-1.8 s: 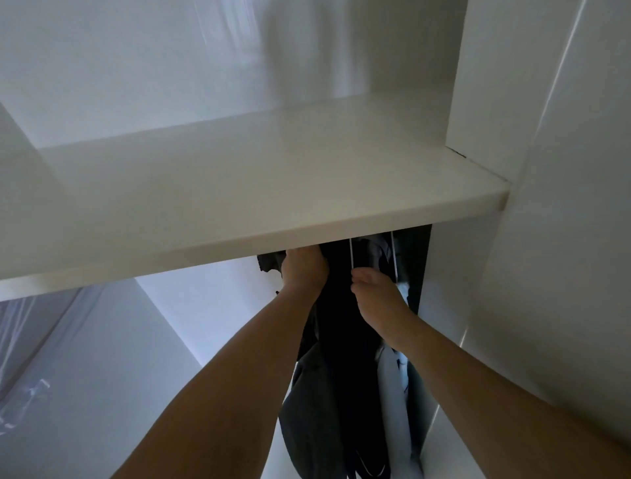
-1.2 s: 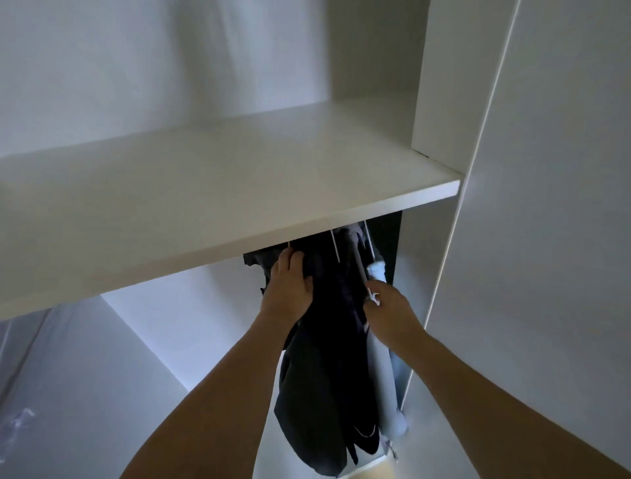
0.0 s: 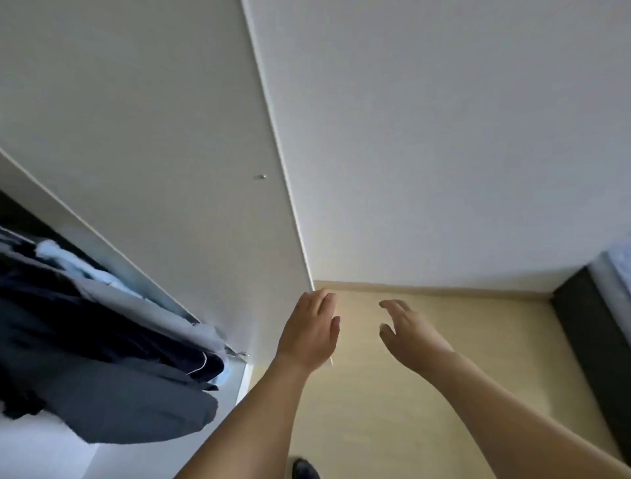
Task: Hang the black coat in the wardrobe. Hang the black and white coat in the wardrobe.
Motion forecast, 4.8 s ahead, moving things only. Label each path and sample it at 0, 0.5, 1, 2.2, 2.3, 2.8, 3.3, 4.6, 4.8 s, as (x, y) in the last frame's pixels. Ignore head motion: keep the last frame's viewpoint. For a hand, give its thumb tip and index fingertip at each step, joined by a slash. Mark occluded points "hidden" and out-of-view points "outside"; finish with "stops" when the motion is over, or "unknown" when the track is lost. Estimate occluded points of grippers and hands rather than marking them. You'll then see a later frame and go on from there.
left hand: (335, 315)/(332, 303) outside/(612, 342) outside outside outside outside outside outside outside
right hand: (383, 322)/(378, 301) outside outside outside outside outside outside outside outside

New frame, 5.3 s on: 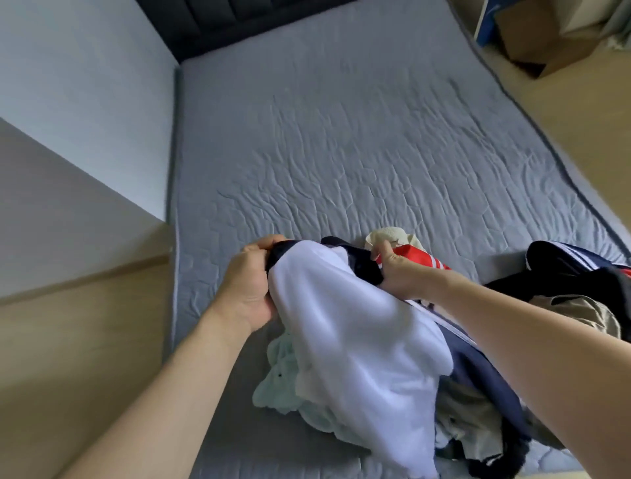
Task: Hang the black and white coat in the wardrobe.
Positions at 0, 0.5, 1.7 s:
black and white zip coat: (370, 346) (227, 315) hidden
left hand: (281, 255)/(297, 246) outside unknown
right hand: (365, 288)/(370, 257) (111, 153)/(157, 193) unknown

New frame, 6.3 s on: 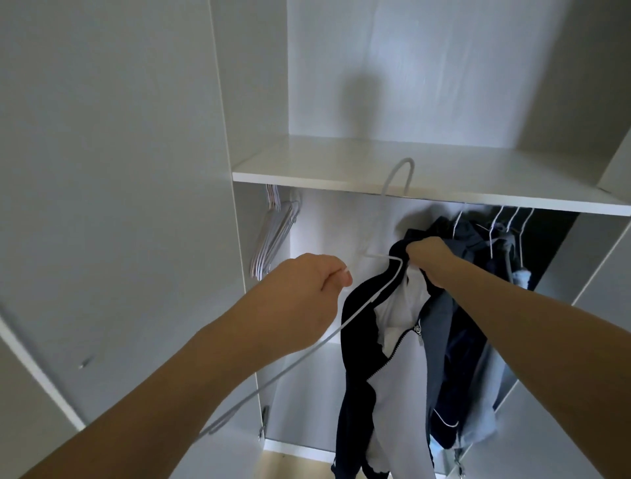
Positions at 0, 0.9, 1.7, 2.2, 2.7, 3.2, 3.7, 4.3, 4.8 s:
black and white zip coat: (389, 360) (364, 331) (400, 332) (422, 353) (408, 347) (413, 350) (450, 378) (390, 364) (304, 353)
white wire hanger: (370, 257) (338, 241) (368, 197) (482, 218) (495, 243) (512, 280) (506, 270) (444, 242) (355, 250)
left hand: (339, 260)/(352, 274) (324, 251)/(328, 268) (351, 283)/(319, 270) (342, 241)/(352, 247) (343, 162)/(364, 222) (351, 224)/(358, 221) (430, 255)/(441, 256) (372, 274)/(374, 283) (308, 284)/(307, 287)
right hand: (412, 263)/(415, 259) (386, 237)/(386, 241) (404, 204)/(405, 216) (495, 249)/(494, 252) (499, 277)/(494, 280) (496, 276)/(480, 270) (469, 260)/(472, 272) (408, 237)/(405, 254) (357, 249)/(361, 255)

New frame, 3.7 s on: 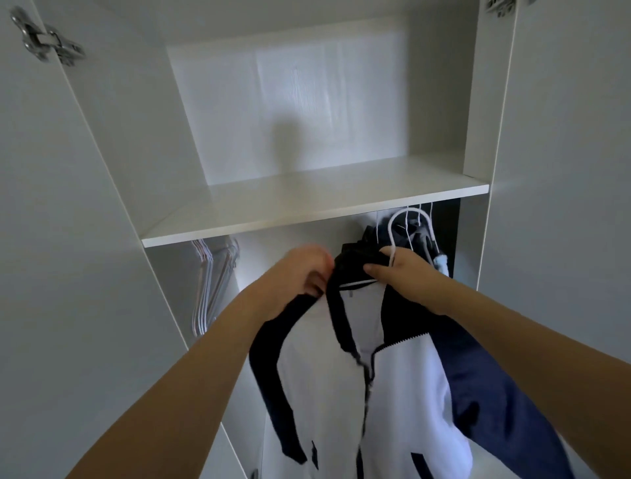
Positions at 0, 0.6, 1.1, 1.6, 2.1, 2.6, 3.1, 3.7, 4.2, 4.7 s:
black coat: (378, 236) (378, 236) (378, 236) (378, 236) (378, 236) (378, 236) (362, 264) (386, 320) stops
black and white zip coat: (385, 375) (331, 381) (251, 399) (304, 348) (341, 317) (351, 278) (358, 276) (356, 308) (356, 297) (356, 297)
white wire hanger: (386, 267) (329, 258) (267, 284) (300, 265) (324, 236) (346, 225) (357, 230) stops
left hand: (327, 271)/(334, 269) (283, 302)/(287, 310) (229, 330)/(231, 333) (289, 307)/(290, 310) (326, 262)/(330, 262) (351, 248)/(354, 244) (365, 254)/(367, 250) (327, 277)/(323, 275) (392, 331)/(390, 321) outside
right hand: (363, 265)/(371, 274) (304, 260)/(309, 275) (271, 282)/(280, 286) (304, 266)/(302, 269) (327, 238)/(322, 238) (361, 232)/(360, 230) (374, 247)/(366, 245) (367, 260)/(364, 259) (442, 352)/(445, 331) outside

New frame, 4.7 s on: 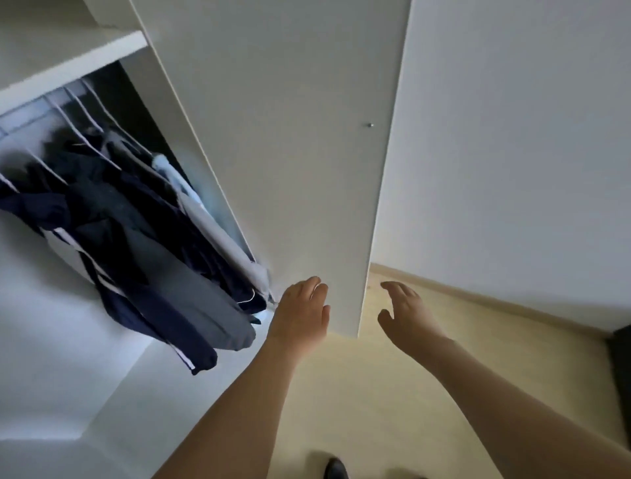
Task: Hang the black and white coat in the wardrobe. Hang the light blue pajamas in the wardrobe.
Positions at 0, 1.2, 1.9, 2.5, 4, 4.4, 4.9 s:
left hand: (324, 310)/(323, 297) outside outside outside unknown
right hand: (384, 309)/(383, 280) outside unknown

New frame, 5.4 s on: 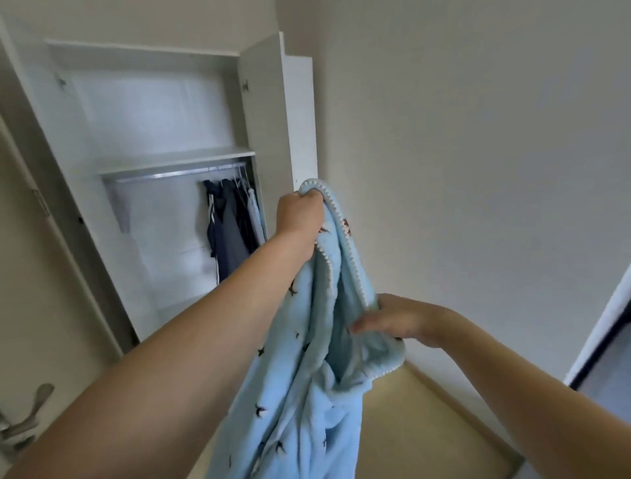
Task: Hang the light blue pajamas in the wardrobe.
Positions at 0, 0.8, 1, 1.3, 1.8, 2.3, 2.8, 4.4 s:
light blue pajamas: (311, 356) (243, 247) (229, 236) (211, 222) (194, 214) (187, 212) (180, 211) hidden
left hand: (310, 194)/(320, 200) (186, 178)/(186, 179) (178, 182)/(177, 186) (168, 179)/(168, 184) (168, 188)/(168, 195) (142, 198)/(144, 201) (125, 203)/(123, 203) (148, 193)/(151, 199)
right hand: (349, 330)/(344, 324) (264, 184)/(258, 196) (243, 175)/(236, 184) (225, 163)/(217, 169) (205, 163)/(195, 167) (189, 163)/(179, 168) (177, 168)/(167, 171) unknown

